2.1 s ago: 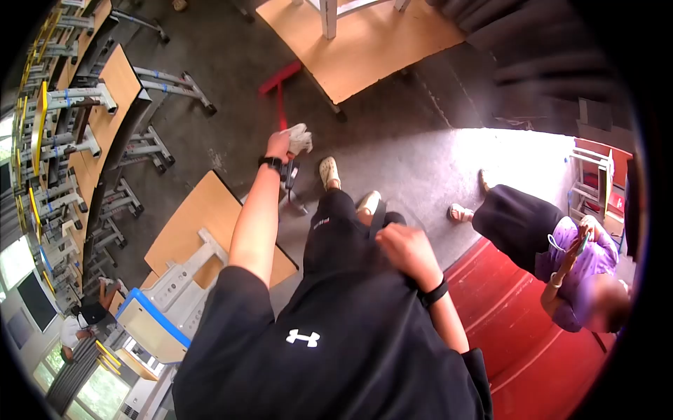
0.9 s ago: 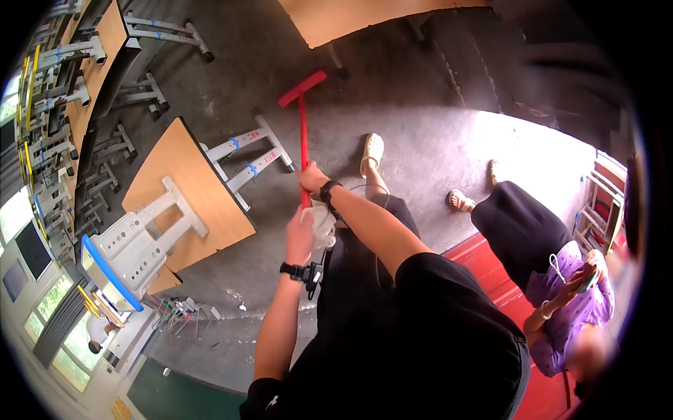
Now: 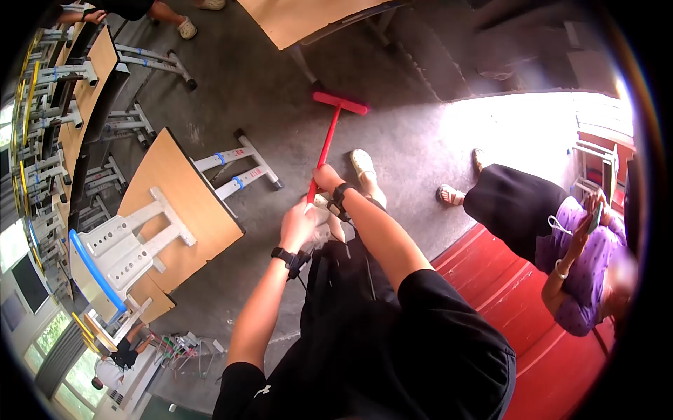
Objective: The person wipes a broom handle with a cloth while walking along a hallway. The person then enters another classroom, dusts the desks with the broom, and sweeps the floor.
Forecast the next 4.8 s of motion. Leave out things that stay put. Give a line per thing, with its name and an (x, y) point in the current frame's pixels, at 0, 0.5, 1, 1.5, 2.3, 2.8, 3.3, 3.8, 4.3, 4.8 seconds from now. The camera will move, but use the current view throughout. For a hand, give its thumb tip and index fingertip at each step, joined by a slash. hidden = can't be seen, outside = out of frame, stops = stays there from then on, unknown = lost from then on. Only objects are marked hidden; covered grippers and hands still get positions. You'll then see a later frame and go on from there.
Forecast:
pink broom with red handle: (326, 147) (299, 168) (320, 181) (316, 289) (364, 314) (320, 336) (303, 322) (259, 347) (244, 354) (230, 363)
white cloth: (317, 223) (316, 255) (377, 229) (335, 338) (419, 313) (350, 330) (333, 313) (264, 327) (241, 340) (223, 348)
left hand: (311, 210)/(311, 203) (306, 247)/(300, 236) (363, 227)/(354, 222) (338, 338)/(331, 332) (410, 320)/(407, 315) (345, 337)/(343, 334) (325, 323)/(326, 320) (266, 339)/(268, 335) (242, 348)/(244, 344) (229, 357)/(233, 354)
right hand: (313, 171)/(311, 178) (295, 211)/(301, 214) (345, 204)/(345, 197) (327, 299)/(332, 301) (382, 304)/(386, 297) (341, 316)/(345, 306) (327, 312)/(338, 302) (250, 341)/(258, 328) (235, 357)/(244, 349) (224, 359)/(229, 352)

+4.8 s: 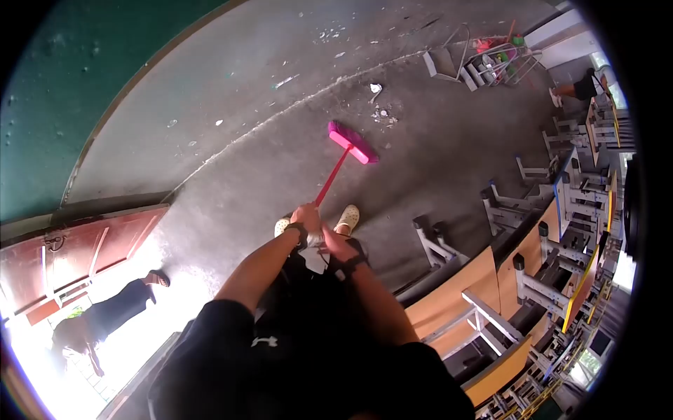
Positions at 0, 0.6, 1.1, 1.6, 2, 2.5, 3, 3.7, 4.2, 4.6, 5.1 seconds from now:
pink broom with red handle: (331, 177) (297, 219) (216, 254) (169, 229) (163, 203) (150, 205) (142, 222) (157, 226) (182, 202) (201, 190) (203, 175)
white cloth: (314, 250) (281, 284) (211, 304) (139, 268) (142, 220) (143, 226) (126, 223) (145, 232) (166, 214) (184, 213) (178, 207)
left hand: (319, 212)/(317, 207) (274, 275)/(275, 272) (207, 303)/(210, 300) (137, 270)/(125, 253) (22, 304)/(14, 292) (53, 345)/(49, 345) (49, 330)/(45, 327) (47, 334)/(44, 332) (40, 333)/(39, 333) (37, 318)/(36, 319) (45, 221)/(44, 212)
right hand: (323, 222)/(315, 227) (303, 225)/(289, 212) (233, 264)/(231, 263) (182, 239)/(182, 237) (155, 217)/(157, 216) (145, 214)/(149, 214) (133, 225)/(140, 223) (152, 231)/(157, 228) (173, 210)/(180, 208) (189, 203)/(194, 199) (191, 193)/(194, 192)

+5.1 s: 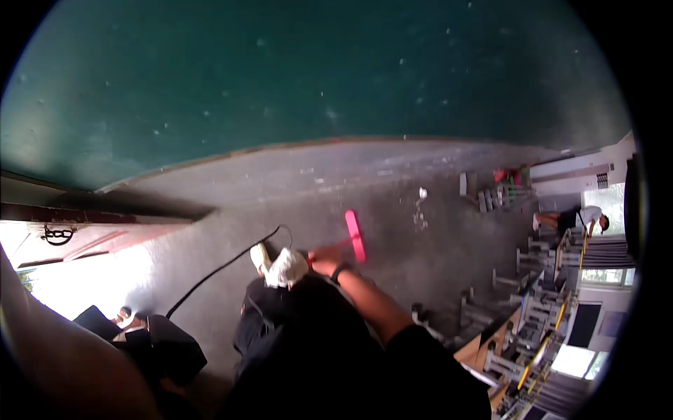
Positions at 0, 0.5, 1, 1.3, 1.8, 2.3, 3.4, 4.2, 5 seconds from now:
pink broom with red handle: (332, 250) (329, 238) (318, 237) (318, 237) (331, 229) (384, 218) (445, 252) (414, 321) (458, 270)
white cloth: (285, 269) (275, 273) (256, 276) (267, 269) (287, 265) (342, 243) (421, 261) (427, 290) (469, 243)
left hand: (202, 312)/(182, 282) (204, 236)/(210, 224) (265, 282)/(254, 277) (270, 265)/(265, 261) (291, 258)/(283, 253) (345, 239)/(340, 233) (423, 255)/(419, 259) (432, 293)/(431, 290) (470, 248)/(471, 244)
right hand: (311, 262)/(312, 261) (304, 261)/(307, 259) (276, 252)/(275, 255) (276, 249)/(275, 252) (297, 243)/(295, 245) (359, 225)/(357, 226) (389, 286)/(385, 286) (418, 295)/(414, 292) (462, 254)/(460, 245)

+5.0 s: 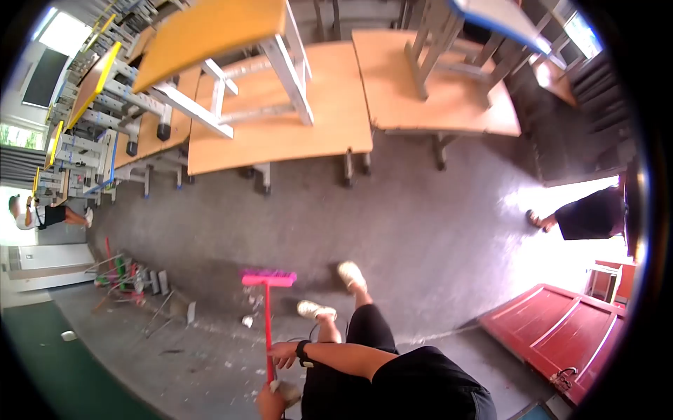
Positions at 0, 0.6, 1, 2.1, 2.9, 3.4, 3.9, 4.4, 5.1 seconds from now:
pink broom with red handle: (268, 329) (265, 327) (237, 320) (150, 233) (177, 186) (192, 255) (188, 310) (201, 340) (122, 286)
white cloth: (286, 394) (268, 364) (257, 357) (167, 270) (162, 201) (173, 268) (192, 315) (196, 320) (132, 292)
left hand: (280, 387)/(274, 384) (265, 370)/(272, 367) (249, 358)/(256, 357) (161, 270)/(166, 269) (160, 205)/(161, 203) (171, 273)/(174, 276) (193, 319)/(196, 324) (196, 327)/(203, 328) (128, 297)/(136, 299)
right hand: (267, 351)/(270, 358) (315, 349)/(317, 327) (315, 356)/(309, 341) (178, 248)/(187, 245) (189, 186)/(191, 186) (222, 278)/(224, 273) (210, 315)/(215, 310) (219, 327)/(219, 321) (135, 279)/(138, 280)

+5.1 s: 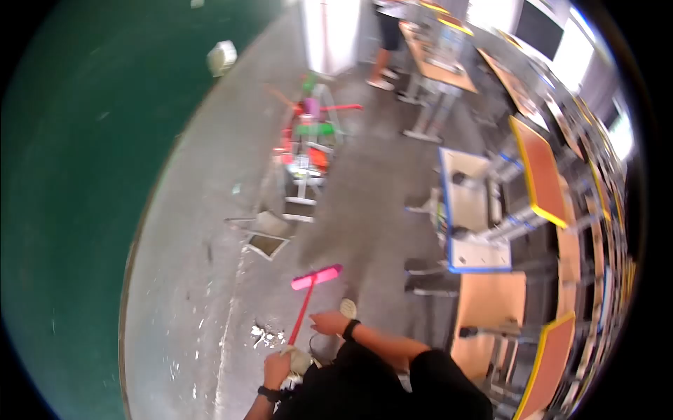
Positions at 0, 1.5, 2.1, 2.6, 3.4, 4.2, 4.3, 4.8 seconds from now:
pink broom with red handle: (303, 311) (409, 153) (430, 185) (400, 197) (325, 254) (302, 353) (305, 363) outside
white cloth: (297, 360) (386, 153) (415, 141) (407, 144) (348, 204) (339, 322) (346, 342) outside
left hand: (288, 354)/(286, 357) (387, 143)/(381, 147) (422, 139)/(416, 140) (411, 146)/(413, 154) (350, 213)/(352, 218) (341, 329)/(338, 335) (345, 345)/(343, 350) outside
right hand: (312, 328)/(311, 319) (396, 169)/(398, 167) (409, 161)/(411, 163) (402, 169)/(402, 170) (351, 236)/(350, 231) (329, 332)/(341, 321) (333, 345)/(343, 332) (294, 415)/(285, 416)

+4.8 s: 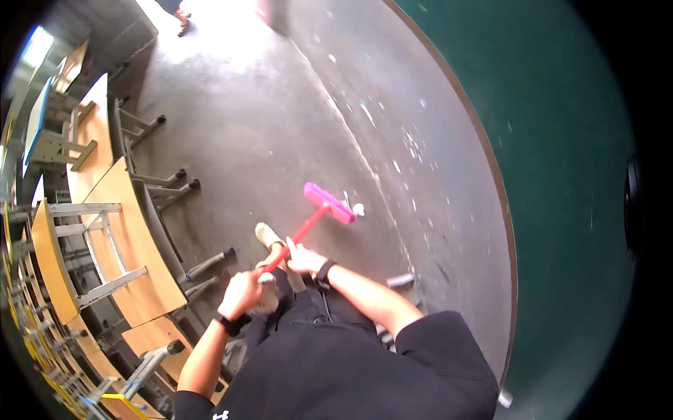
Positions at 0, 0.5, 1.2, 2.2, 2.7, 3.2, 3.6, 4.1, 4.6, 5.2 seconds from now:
pink broom with red handle: (299, 235) (227, 112) outside outside outside outside outside outside outside outside
white cloth: (266, 294) (158, 128) outside outside outside outside outside outside outside outside
left hand: (263, 280)/(265, 273) (158, 132)/(166, 115) outside outside outside outside outside outside outside outside
right hand: (286, 260)/(289, 238) (224, 143)/(225, 142) (216, 23)/(216, 22) outside outside outside outside outside outside outside

